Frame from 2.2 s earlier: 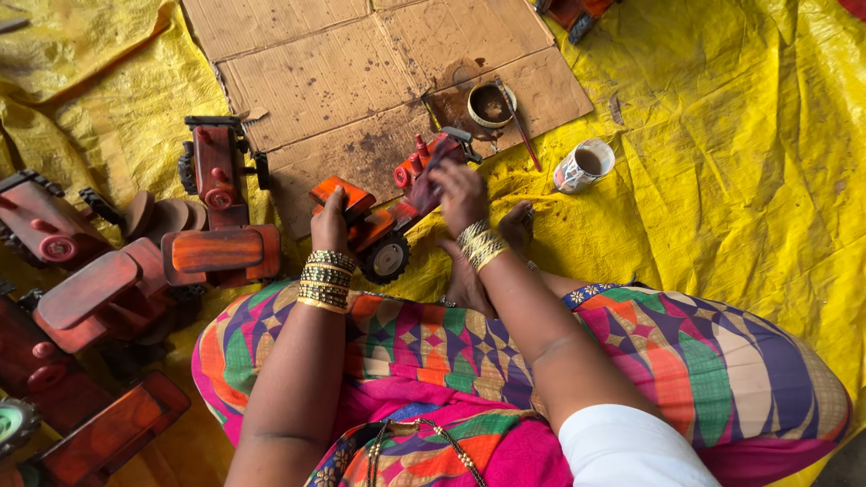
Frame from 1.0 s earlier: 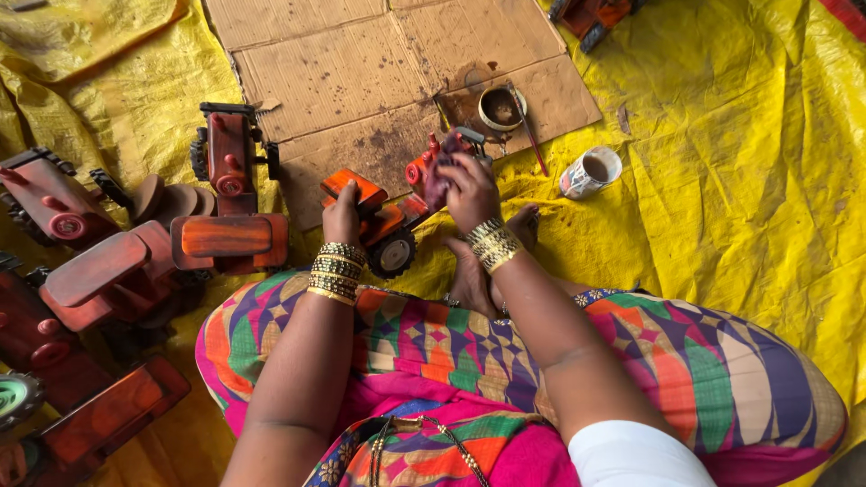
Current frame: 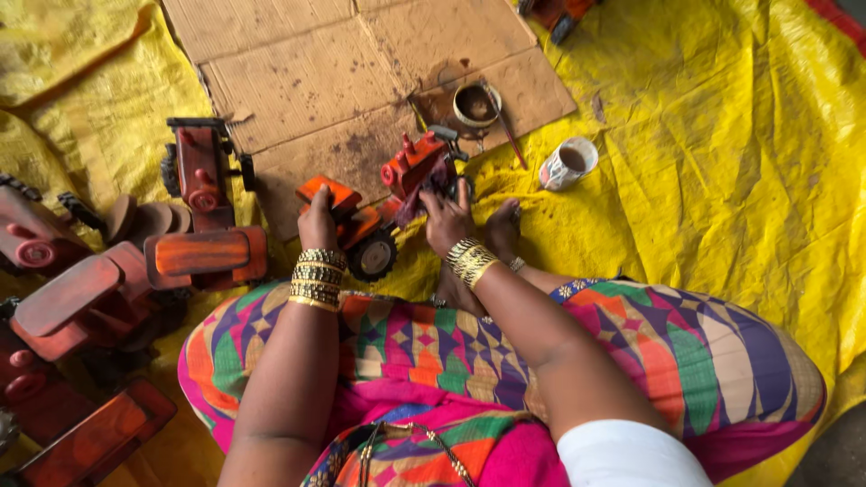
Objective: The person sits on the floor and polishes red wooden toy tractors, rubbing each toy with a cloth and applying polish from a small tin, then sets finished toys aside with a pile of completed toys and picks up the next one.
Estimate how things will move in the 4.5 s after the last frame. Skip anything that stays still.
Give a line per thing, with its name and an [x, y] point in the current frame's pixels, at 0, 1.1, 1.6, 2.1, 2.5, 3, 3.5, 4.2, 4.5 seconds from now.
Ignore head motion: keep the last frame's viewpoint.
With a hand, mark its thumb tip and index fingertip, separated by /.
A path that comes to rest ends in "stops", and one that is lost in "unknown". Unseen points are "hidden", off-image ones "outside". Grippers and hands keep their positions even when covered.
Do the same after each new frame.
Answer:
purple polishing cloth: [425, 189] [486, 175] [459, 186] [494, 172] [470, 176] [463, 191] [472, 191] [470, 186] [502, 176]
left hand: [323, 186]/[336, 194] [324, 187]/[337, 193] [335, 182]/[352, 193] [334, 185]/[352, 192] [337, 195]/[352, 204] [334, 195]/[349, 203] stops
right hand: [434, 213]/[423, 193] [498, 164]/[498, 174] [469, 162]/[475, 165] [493, 167]/[503, 169] [481, 160]/[479, 166] [486, 170]/[485, 169] [503, 166]/[479, 180] [495, 151]/[486, 181] [525, 158]/[502, 161]

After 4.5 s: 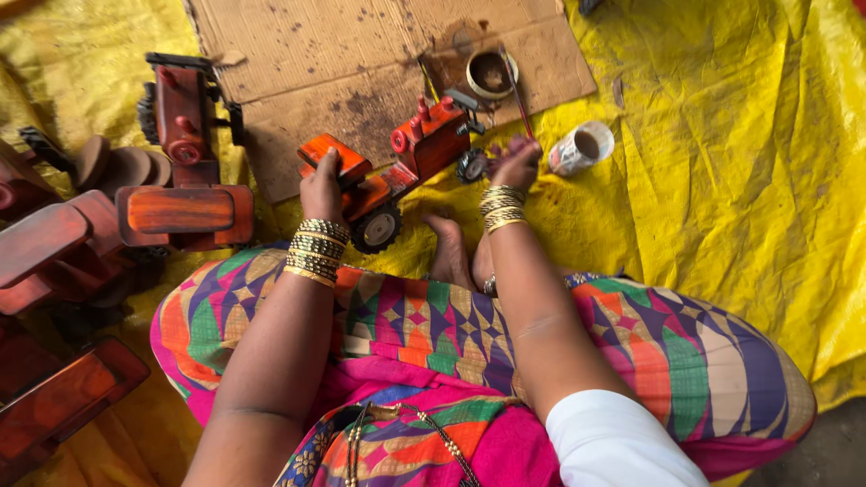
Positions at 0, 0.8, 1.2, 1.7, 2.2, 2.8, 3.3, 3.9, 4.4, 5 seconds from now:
red wooden toy tractor: [398, 172] [396, 174] [396, 171] [398, 174] [400, 171] [403, 170] [406, 171] [403, 171] [404, 172] [417, 173]
purple polishing cloth: [509, 152] [484, 168] [468, 167] [511, 153] [478, 99] [514, 149] [488, 142] [454, 184] [463, 188] [495, 115]
left hand: [329, 149]/[344, 158] [330, 151]/[344, 162] [326, 147]/[342, 154] [337, 153]/[348, 162] [358, 156]/[357, 170] [359, 155]/[352, 182] [362, 157]/[355, 183] [360, 158]/[357, 182] [363, 162]/[359, 182] [370, 153]/[378, 168]
right hand: [536, 135]/[511, 135] [490, 148]/[506, 147] [515, 152]/[494, 160] [552, 124]/[532, 128] [482, 82]/[476, 102] [528, 146]/[525, 134] [504, 173]/[498, 161] [468, 183]/[459, 173] [479, 171]/[474, 163] [514, 107]/[502, 94]

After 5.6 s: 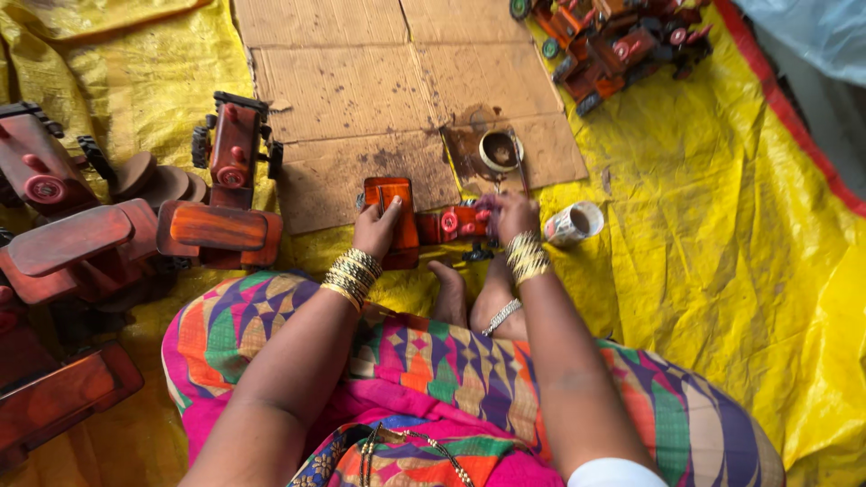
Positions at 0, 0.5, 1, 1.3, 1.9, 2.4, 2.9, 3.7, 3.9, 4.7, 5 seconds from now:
red wooden toy tractor: [429, 226] [399, 193] [404, 197] [405, 197] [407, 193] [405, 186] [395, 197] stops
purple polishing cloth: [489, 211] [470, 198] [450, 204] [449, 204] [605, 189] [659, 177] [677, 187] [682, 254] [651, 251] [500, 205] [478, 183]
left hand: [397, 199]/[402, 208] [361, 176]/[367, 195] [371, 170]/[380, 180] [374, 167]/[383, 177] [389, 164]/[393, 171] [391, 196]/[369, 178] [395, 211]/[382, 192] [476, 240]/[459, 265] [471, 237]/[454, 259] [455, 226]/[440, 252] [464, 229]/[459, 241]
right hand: [504, 206]/[488, 207] [491, 190]/[481, 174] [459, 191]/[453, 173] [455, 201]/[450, 180] [637, 174]/[613, 150] [703, 159]/[684, 126] [729, 171]/[714, 132] [727, 246]/[726, 216] [700, 244]/[695, 214] [525, 196]/[512, 174] [500, 174]/[495, 150]

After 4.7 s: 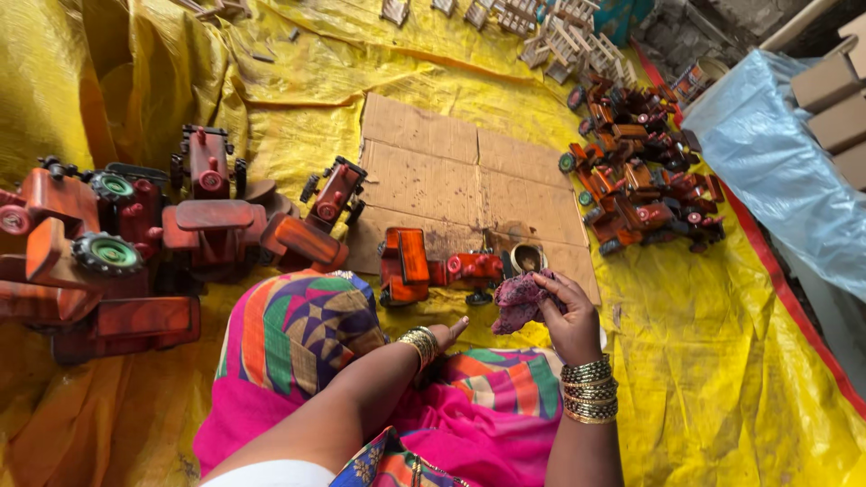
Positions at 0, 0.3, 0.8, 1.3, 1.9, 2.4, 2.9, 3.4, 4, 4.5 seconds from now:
purple polishing cloth: [520, 300] [506, 280] [467, 279] [499, 292] [501, 303] [501, 316] [491, 338] [446, 294] [437, 285] [447, 288]
left hand: [476, 317]/[455, 340] [483, 323]/[476, 334] [457, 283]/[464, 289] [403, 259]/[394, 248] [389, 253]/[387, 266] [407, 255]/[402, 261] [388, 245]/[387, 266] [384, 252]/[386, 270] [396, 252]/[392, 272] [398, 253]/[397, 274]
right hand: [542, 299]/[536, 277] [526, 278]/[526, 258] [482, 282]/[481, 266] [509, 292]/[515, 279] [504, 294]/[501, 291] [511, 298]/[505, 300] [498, 310]/[492, 309] [460, 301]/[456, 282] [446, 289]/[433, 279] [457, 296]/[444, 289]

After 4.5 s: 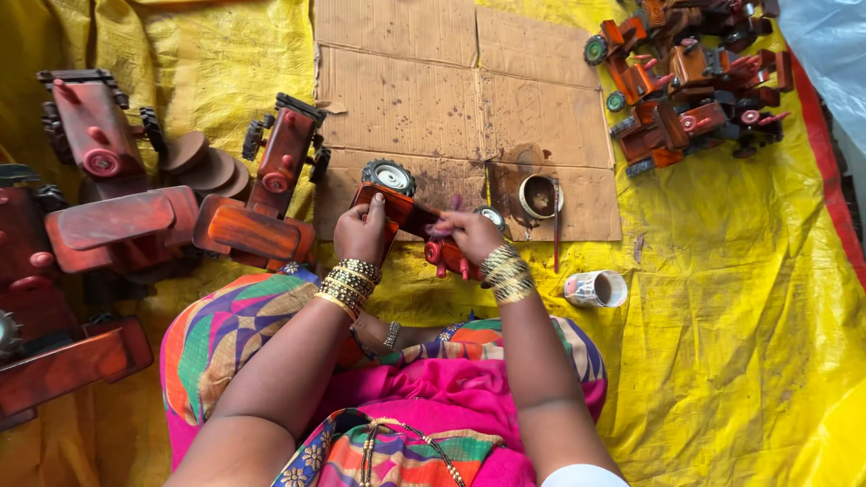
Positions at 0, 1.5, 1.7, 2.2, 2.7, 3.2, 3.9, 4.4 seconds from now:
purple polishing cloth: [444, 223] [433, 210] [448, 216] [442, 218] [443, 229] [441, 238] [450, 238] [450, 241]
left hand: [380, 196]/[383, 217] [386, 190]/[386, 209] [392, 191]/[393, 213] [386, 190]/[386, 204] [382, 192]/[381, 208] [383, 195]/[392, 209] [414, 216]/[400, 226] [414, 218]/[401, 231]
right hand: [456, 232]/[440, 225] [439, 210]/[431, 202] [461, 213]/[458, 207] [458, 214]/[446, 212] [458, 220]/[448, 217] [456, 226]/[443, 225] [469, 234]/[459, 230] [470, 230]/[460, 229]

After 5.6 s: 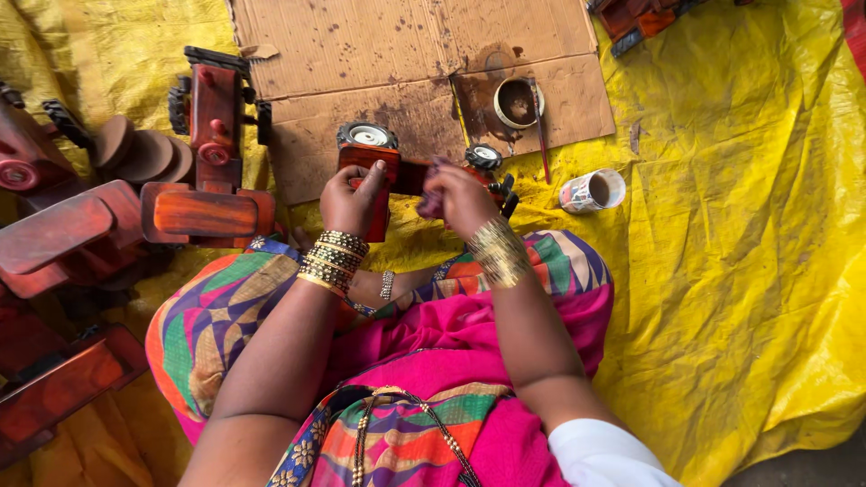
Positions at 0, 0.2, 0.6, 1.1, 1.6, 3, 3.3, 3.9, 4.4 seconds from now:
purple polishing cloth: [433, 193] [496, 200] [439, 173] [437, 164] [485, 178] [487, 133] [488, 134] [488, 135] [474, 148]
right hand: [449, 191]/[436, 191] [514, 198]/[499, 192] [447, 156]/[436, 160] [447, 153]/[436, 151] [499, 176]/[487, 173] [471, 126]/[487, 127] [451, 137]/[451, 145] [472, 127]/[482, 119] [450, 137]/[454, 121]

